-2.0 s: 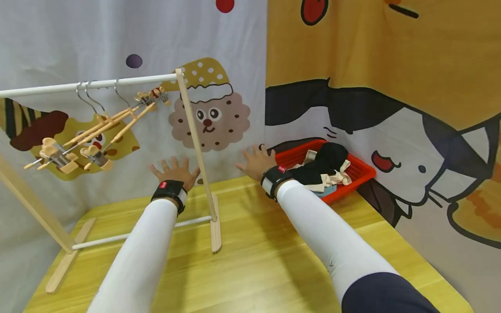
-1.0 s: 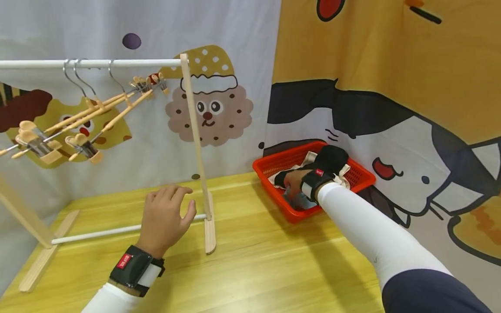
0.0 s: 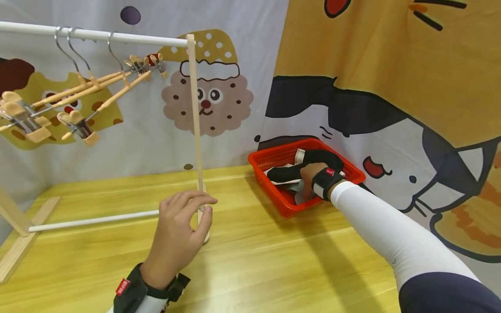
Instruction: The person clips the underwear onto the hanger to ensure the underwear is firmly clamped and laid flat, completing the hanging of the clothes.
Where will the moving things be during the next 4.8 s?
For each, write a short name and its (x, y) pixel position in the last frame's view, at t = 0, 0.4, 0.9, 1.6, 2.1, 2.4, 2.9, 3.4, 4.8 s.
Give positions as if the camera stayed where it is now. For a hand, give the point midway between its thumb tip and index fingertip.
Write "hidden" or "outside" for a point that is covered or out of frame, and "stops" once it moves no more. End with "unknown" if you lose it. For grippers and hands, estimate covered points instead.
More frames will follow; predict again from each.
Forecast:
teal underwear: (301, 192) (303, 183) (303, 175) (289, 152) (261, 168) (252, 189) (252, 208) (251, 220) (223, 226)
left hand: (215, 207) (215, 210) (214, 212) (223, 214) (227, 205) (223, 203) (205, 204) (193, 194) (143, 182)
right hand: (308, 192) (312, 168) (316, 143) (314, 114) (277, 122) (265, 139) (278, 161) (282, 194) (288, 192)

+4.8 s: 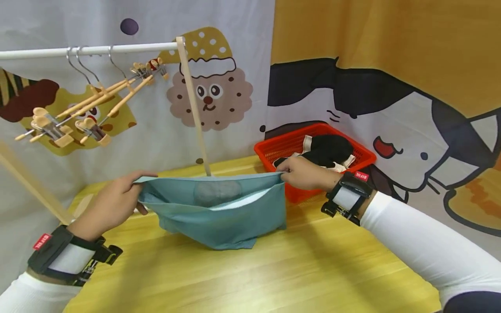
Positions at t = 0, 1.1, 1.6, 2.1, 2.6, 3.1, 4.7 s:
teal underwear: (218, 211) (202, 176) (217, 227) (221, 239) (224, 240) hidden (222, 243)
left hand: (151, 176) (143, 163) (170, 254) (178, 292) (194, 251) unknown
right hand: (286, 179) (272, 143) (280, 230) (293, 251) (260, 238) unknown

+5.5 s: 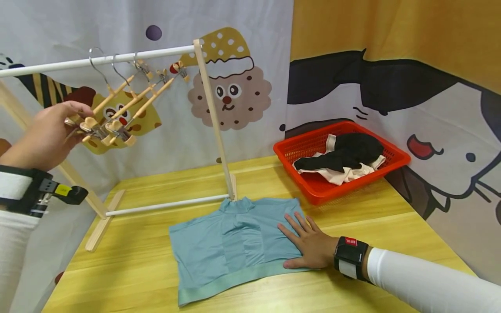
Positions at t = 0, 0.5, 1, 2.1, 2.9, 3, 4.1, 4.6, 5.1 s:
teal underwear: (237, 244) (237, 244) (237, 244) (237, 244) (237, 244) (237, 244) (239, 220) (237, 217) (233, 218)
wooden clip hanger: (106, 98) (93, 95) hidden (221, 231) (252, 284) (252, 288) (250, 293) (250, 290) (250, 286)

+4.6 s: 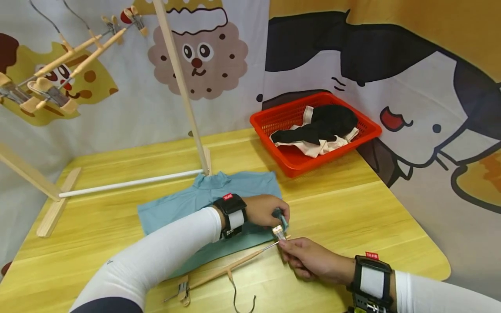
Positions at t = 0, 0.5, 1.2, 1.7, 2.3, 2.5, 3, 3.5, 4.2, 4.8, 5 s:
teal underwear: (213, 197) (208, 198) (207, 198) (208, 197) (218, 229) (218, 229) (211, 218) (209, 239) (207, 201) (207, 198) (205, 197)
left hand: (287, 226) (284, 221) (284, 221) (288, 223) (249, 212) (222, 220) (168, 256) (172, 282) (184, 286) (183, 286) (182, 280)
right hand: (286, 254) (285, 252) (287, 251) (288, 248) (288, 253) (291, 253) (266, 237) (182, 236) (165, 262) (166, 245) (162, 240)

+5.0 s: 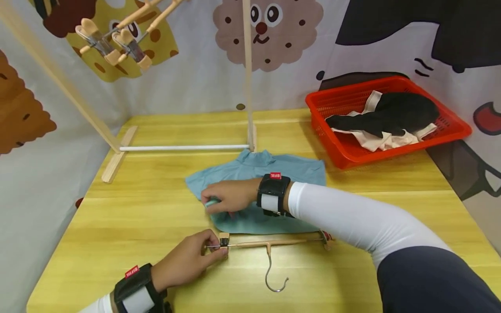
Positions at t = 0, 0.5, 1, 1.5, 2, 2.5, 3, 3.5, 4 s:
teal underwear: (254, 177) (254, 175) (254, 207) (255, 208) (255, 208) (255, 208) (256, 210) (256, 212) (257, 214)
left hand: (225, 252) (223, 247) (228, 248) (226, 244) (227, 240) (226, 245) (225, 246) (226, 244) (226, 242)
right hand: (210, 211) (207, 203) (220, 210) (221, 208) (212, 202) (213, 204) (213, 205) (212, 209) (218, 200)

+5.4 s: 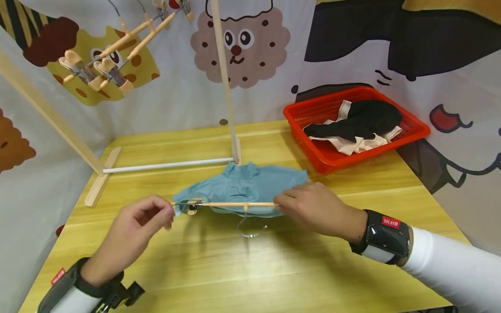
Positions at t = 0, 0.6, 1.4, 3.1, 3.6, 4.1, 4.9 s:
teal underwear: (241, 189) (231, 193) (128, 189) hidden (81, 98) stops
wooden clip hanger: (246, 204) (214, 176) (108, 150) hidden (57, 25) stops
left hand: (181, 218) (188, 187) (79, 165) unknown
right hand: (281, 210) (251, 180) (220, 83) (223, 87) (221, 89) (220, 89) (249, 79)

